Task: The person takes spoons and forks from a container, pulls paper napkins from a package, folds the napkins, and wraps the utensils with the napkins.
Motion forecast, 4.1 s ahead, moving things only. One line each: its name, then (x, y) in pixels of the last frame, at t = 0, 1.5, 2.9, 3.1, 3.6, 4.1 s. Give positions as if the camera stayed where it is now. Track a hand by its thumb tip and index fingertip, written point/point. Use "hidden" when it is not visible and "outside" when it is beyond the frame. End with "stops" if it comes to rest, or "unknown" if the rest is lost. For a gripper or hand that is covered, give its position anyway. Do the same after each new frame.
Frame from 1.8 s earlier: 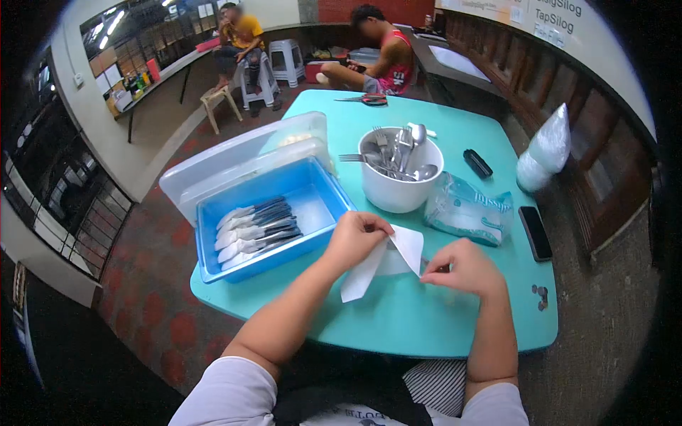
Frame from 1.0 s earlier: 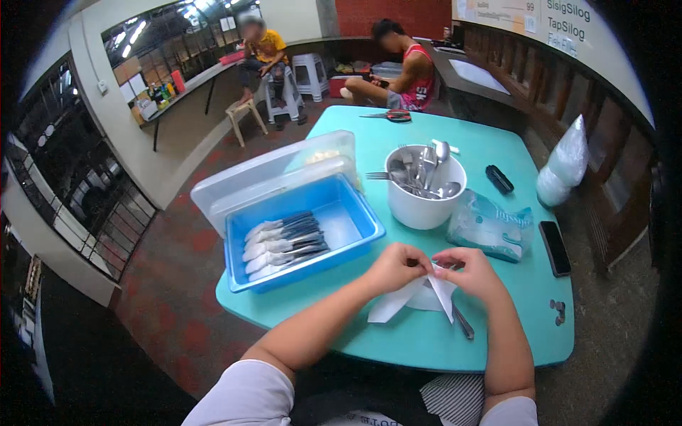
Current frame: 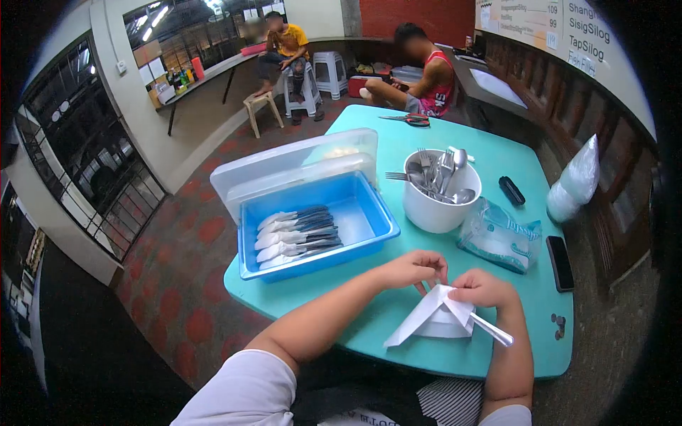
white paper napkin: (439, 314) (443, 245) (444, 251) (446, 249) (435, 224) (445, 229)
metal spoon and fork pair: (482, 323) (474, 220) (474, 218) (474, 214) (451, 188) (455, 193)
left hand: (446, 270)/(445, 281) (425, 241)/(422, 247) (431, 242)/(430, 251) (430, 240)/(430, 249) (418, 225)/(420, 236) (421, 234)/(425, 242)
right hand: (451, 297)/(452, 304) (461, 267)/(461, 253) (456, 257)/(450, 249) (483, 249)/(477, 241) (434, 270)/(433, 252) (437, 264)/(432, 250)

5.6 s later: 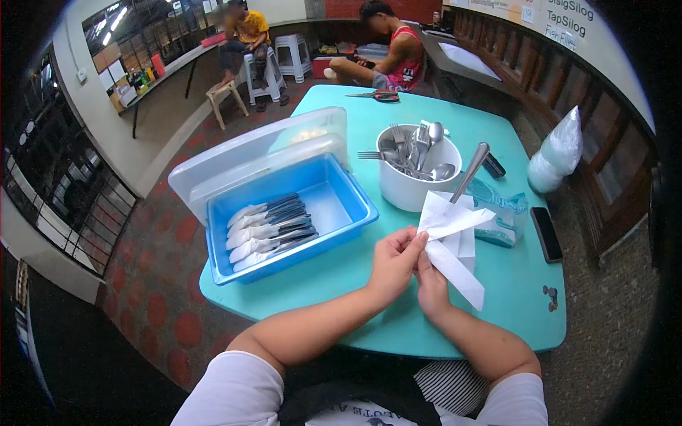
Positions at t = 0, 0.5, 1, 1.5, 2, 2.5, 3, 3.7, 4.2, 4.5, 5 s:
white paper napkin: (448, 230) (447, 226) (414, 196) (440, 219) (453, 240) (446, 237) (444, 234) (433, 233) (427, 220) (425, 212) (430, 220)
metal spoon and fork pair: (465, 183) (462, 178) (421, 142) (466, 177) (485, 207) (477, 204) (474, 206) (464, 200) (454, 190) (452, 188) (460, 203)
left hand: (424, 232)/(432, 237) (423, 233)/(430, 234) (386, 202)/(393, 203) (418, 223)/(421, 227) (429, 237)/(428, 238) (429, 242)/(430, 240) (426, 238)/(426, 237) (419, 232)/(417, 233) (411, 222)/(407, 227) (411, 223)/(409, 227) (416, 230)/(414, 233)
right hand: (424, 254)/(413, 239) (439, 246)/(417, 238) (492, 221)/(466, 218) (485, 228)/(462, 210) (446, 235)/(445, 224) (442, 236)/(443, 225) (440, 235)/(442, 223) (443, 227)/(445, 228) (429, 257)/(435, 239) (418, 264)/(417, 241) (430, 253)/(425, 246)

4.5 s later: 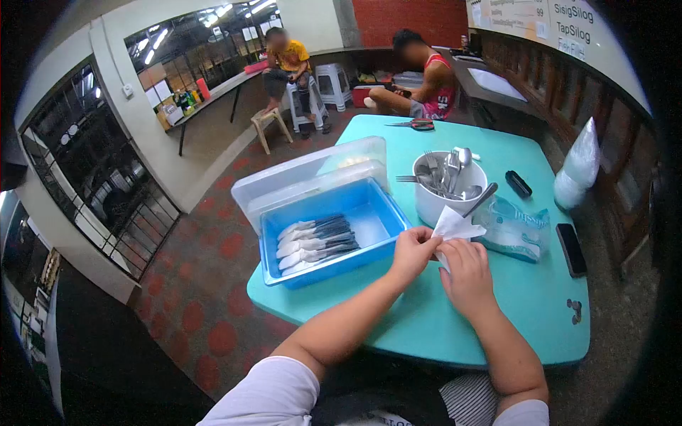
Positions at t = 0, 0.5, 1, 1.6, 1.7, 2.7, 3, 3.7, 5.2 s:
white paper napkin: (453, 227) (457, 233) (456, 236) (455, 236) (455, 235) (435, 213) (449, 221) (464, 236) (461, 296)
metal spoon and fork pair: (475, 204) (483, 218) (480, 216) (479, 215) (479, 215) (455, 179) (472, 193) (488, 215) (488, 303)
left hand: (441, 237)/(439, 241) (446, 244)/(444, 247) (443, 242)/(439, 247) (441, 239)/(438, 243) (441, 240)/(439, 242) (419, 217)/(418, 221) (433, 228)/(432, 234) (450, 245)/(448, 249) (457, 285)/(450, 284)
right hand: (446, 272)/(444, 249) (456, 262)/(452, 256) (466, 264)/(463, 263) (467, 268)/(469, 264) (449, 277)/(450, 273) (474, 271)/(474, 267) (450, 276)/(453, 271) (453, 271)/(449, 264) (464, 284)/(464, 278)

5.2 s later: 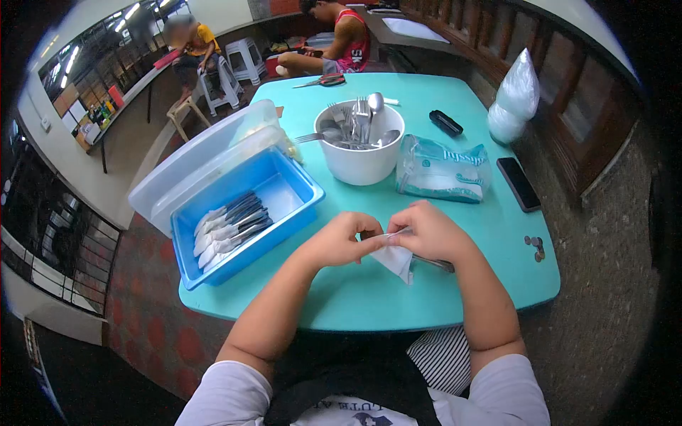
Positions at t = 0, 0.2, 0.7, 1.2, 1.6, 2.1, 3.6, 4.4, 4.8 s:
white paper napkin: (394, 258) (400, 258) (396, 222) (362, 168) (381, 180) (362, 169) (366, 226) (376, 215) (380, 204)
metal spoon and fork pair: (428, 260) (434, 262) (413, 202) (386, 141) (411, 160) (392, 145) hidden (411, 235) hidden
left hand: (385, 246)/(377, 246) (386, 243)/(377, 241) (377, 217)/(377, 220) (342, 181)/(348, 183) (355, 193)/(363, 189) (343, 185)/(346, 181) (360, 225)/(364, 224) (358, 208)/(359, 202) (356, 205)/(362, 193)
right hand: (394, 244)/(394, 236) (397, 244)/(399, 234) (404, 216)/(403, 208) (355, 241)/(375, 246) (365, 197)/(344, 198) (401, 175)/(387, 179) (373, 243)/(380, 232) (380, 208)/(374, 219) (383, 202)/(386, 219)

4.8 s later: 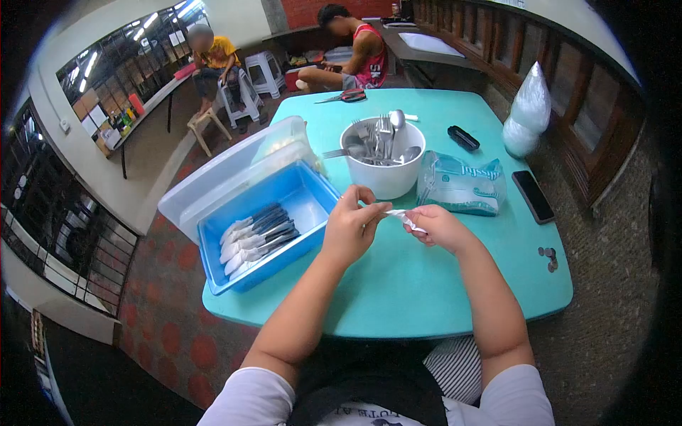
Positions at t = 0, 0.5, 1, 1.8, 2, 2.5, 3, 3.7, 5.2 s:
white paper napkin: (403, 217) (383, 235) (396, 236) (395, 230) (388, 231) (393, 230) (389, 226) hidden (226, 239)
left hand: (381, 218)/(387, 207) (391, 248)/(394, 230) (389, 239)/(389, 231) (386, 233)/(389, 229) (386, 236)/(390, 223) (386, 234)/(387, 226) (380, 229)/(377, 225) (387, 235)/(387, 230) (405, 233)/(404, 211)
right hand: (406, 215)/(408, 231) (402, 242)/(408, 240) (403, 236)/(403, 246) (399, 232)/(398, 243) (399, 234)/(399, 231) (399, 233)/(399, 234) (397, 230)/(396, 231) (399, 234)/(403, 232) (238, 229)/(243, 229)

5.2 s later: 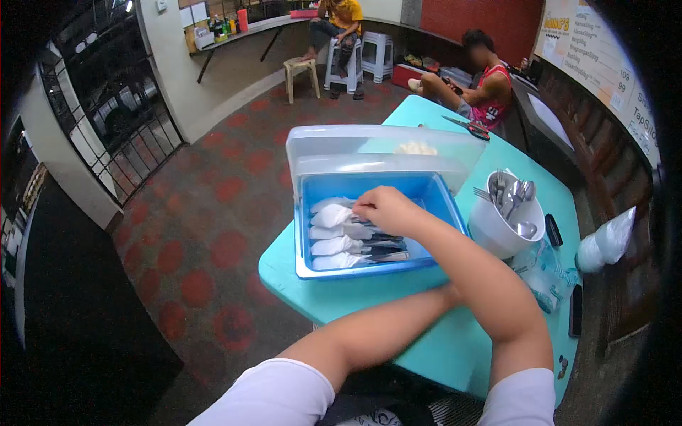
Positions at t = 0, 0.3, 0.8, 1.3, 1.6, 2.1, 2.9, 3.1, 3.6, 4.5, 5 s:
left hand: (495, 297)/(500, 276) (489, 301)/(494, 284) (487, 298)/(490, 288) (490, 290)/(492, 286) (490, 290)/(491, 288) (489, 292)/(491, 290) (490, 292)/(492, 289) (491, 290)/(493, 288) (493, 289)/(495, 287) (487, 289)/(489, 289) (489, 286)/(490, 285)
right hand: (356, 213)/(358, 214) (348, 212)/(351, 211) (350, 213)/(353, 212) (532, 235)/(540, 228) (614, 267)/(618, 256) (610, 275)/(612, 257) unknown

